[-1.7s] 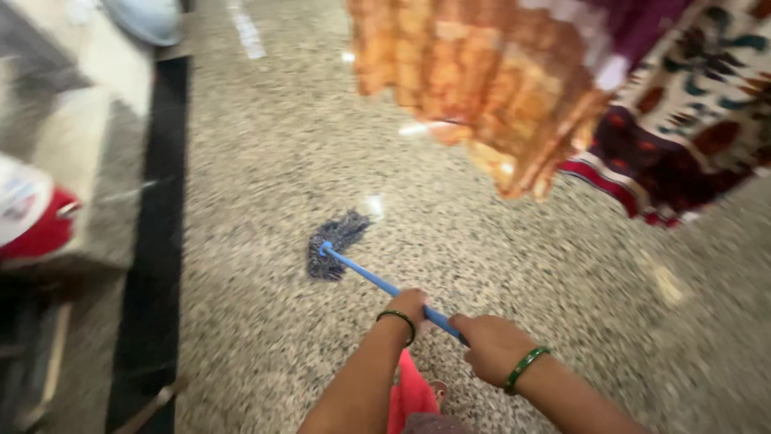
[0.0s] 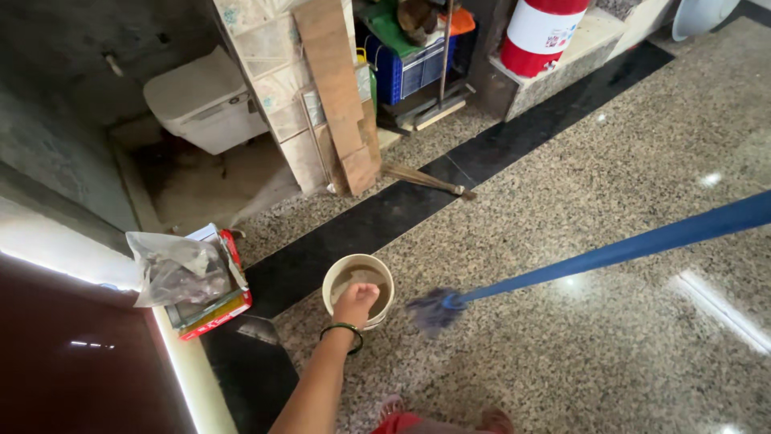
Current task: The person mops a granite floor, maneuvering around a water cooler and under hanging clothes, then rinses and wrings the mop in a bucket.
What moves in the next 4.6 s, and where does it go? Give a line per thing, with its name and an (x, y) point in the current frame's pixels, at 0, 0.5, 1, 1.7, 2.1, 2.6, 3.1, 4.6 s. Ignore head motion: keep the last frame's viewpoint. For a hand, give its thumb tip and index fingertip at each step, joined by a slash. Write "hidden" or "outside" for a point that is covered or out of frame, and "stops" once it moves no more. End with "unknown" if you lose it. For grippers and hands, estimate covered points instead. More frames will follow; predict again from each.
blue-handled string mop: hidden hidden (352, 138) (375, 187) (395, 100) (325, 133) (329, 204) (388, 220)
left hand: (375, 292)/(371, 292) (344, 294)/(344, 296) (348, 285)/(347, 285) (346, 279)/(343, 282) (348, 280)/(343, 281) (338, 280)/(336, 281) (328, 282)/(328, 283) (343, 262)/(348, 263)

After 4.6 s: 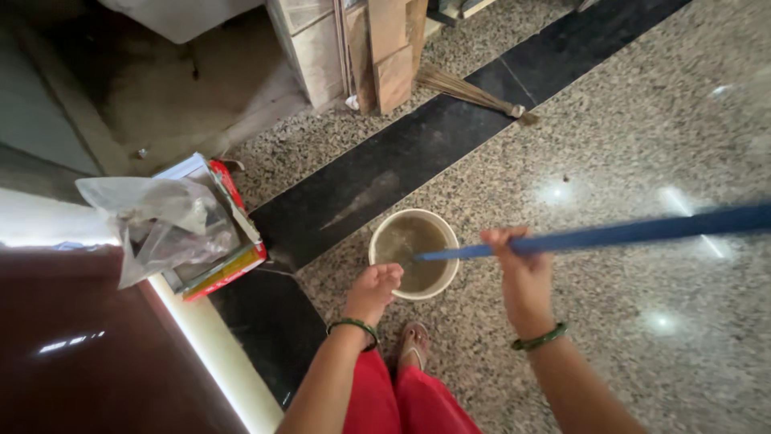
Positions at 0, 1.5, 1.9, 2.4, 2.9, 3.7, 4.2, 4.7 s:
blue-handled string mop: (506, 248) (430, 308) (434, 294) (433, 281) (398, 279) (426, 268) (391, 280) (385, 284)
left hand: (397, 273)/(399, 268) (432, 285)/(425, 289) (375, 288)/(398, 300) (388, 220)/(416, 221) (415, 243)/(399, 235) (408, 198)/(434, 202) (408, 243)/(403, 252) (406, 241)/(397, 242)
right hand: (494, 235)/(500, 238) (454, 243)/(429, 274) (433, 247)/(407, 253) (464, 254)/(428, 250) (387, 265)/(408, 259) (428, 274)/(398, 277) (391, 271)/(388, 269) (374, 271)/(393, 288)

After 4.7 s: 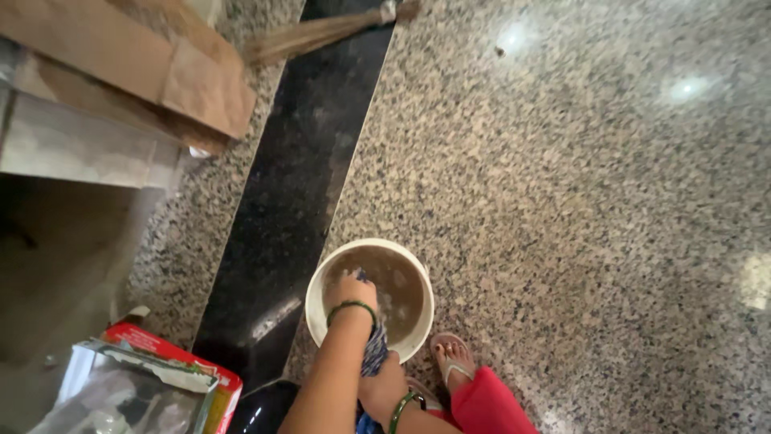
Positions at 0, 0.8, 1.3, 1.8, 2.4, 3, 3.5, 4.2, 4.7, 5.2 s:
blue-handled string mop: (373, 359) (699, 343) outside outside outside outside outside outside outside outside
left hand: (366, 280)/(359, 284) (659, 191)/(740, 176) outside outside outside outside outside outside outside outside
right hand: (341, 377)/(386, 357) (700, 134)/(712, 93) outside outside outside outside outside outside outside outside

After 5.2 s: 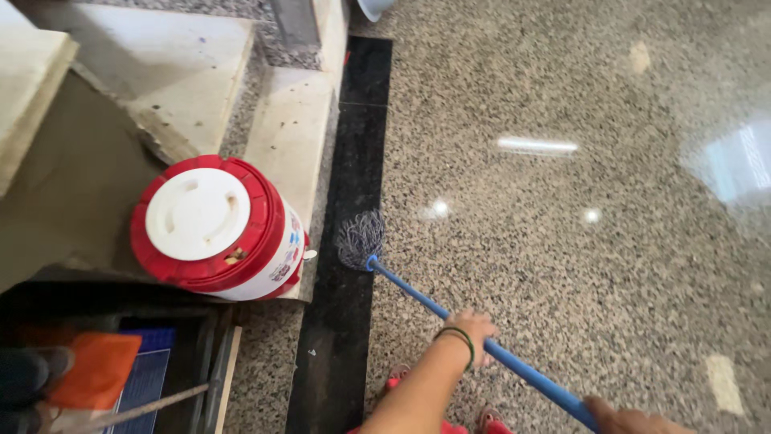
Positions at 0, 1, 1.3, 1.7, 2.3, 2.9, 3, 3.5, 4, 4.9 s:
blue-handled string mop: (434, 306) (402, 307) (457, 357) (629, 397) (552, 325) (459, 216) (460, 207) (476, 198) (697, 203) (640, 215)
left hand: (482, 359)/(488, 336) (430, 345)/(425, 321) (476, 376)/(472, 354) (633, 431)/(625, 401) (557, 376)/(555, 368) (466, 283)/(458, 235) (473, 273)/(462, 231) (469, 242)/(468, 252) (713, 239)/(704, 244) (615, 197)/(604, 233)
right hand: (604, 424)/(589, 391) (522, 415)/(502, 370) outside outside outside (464, 268)/(454, 240) (447, 257)/(448, 228) (429, 254)/(432, 251) (601, 241)/(604, 238) (552, 215)/(553, 222)

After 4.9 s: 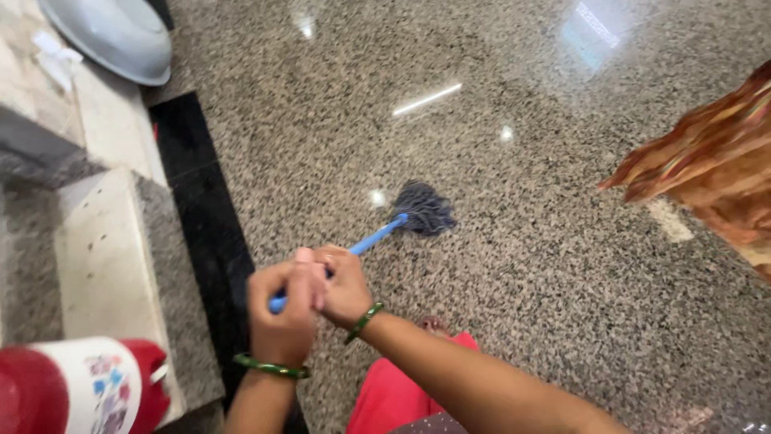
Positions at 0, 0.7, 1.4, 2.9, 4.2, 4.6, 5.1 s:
blue-handled string mop: (371, 240) (319, 319) (679, 251) (478, 250) (555, 327) (432, 363) (556, 317)
left hand: (304, 258)/(316, 296) outside (684, 298)/(670, 307) (484, 355)/(481, 364) (558, 422)/(551, 415) outside (525, 409)/(526, 413)
right hand: (295, 281)/(310, 280) (251, 390)/(262, 385) (605, 261)/(605, 271) (436, 311)/(440, 307) (468, 341)/(481, 341) (367, 423)/(373, 414) (497, 360)/(499, 355)

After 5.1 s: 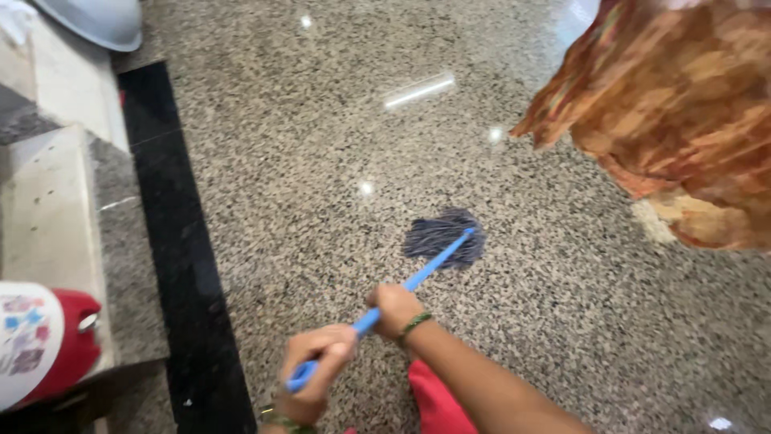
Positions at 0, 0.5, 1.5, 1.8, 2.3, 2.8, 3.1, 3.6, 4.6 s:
blue-handled string mop: (418, 278) (514, 278) (306, 371) (448, 312) (647, 330) (486, 321) (327, 355) (353, 344) (532, 306)
left hand: (342, 351)/(347, 356) (486, 339)/(474, 348) outside (387, 385)/(392, 385) (626, 366)/(614, 371) (443, 379)/(441, 381) outside outside (514, 358)/(510, 359)
right hand: (374, 323)/(377, 318) (465, 297)/(474, 301) outside/(248, 431) (387, 346)/(389, 340) (563, 335)/(573, 334) (420, 326)/(425, 328) (266, 387)/(274, 384) (296, 383)/(297, 379) (479, 309)/(477, 313)

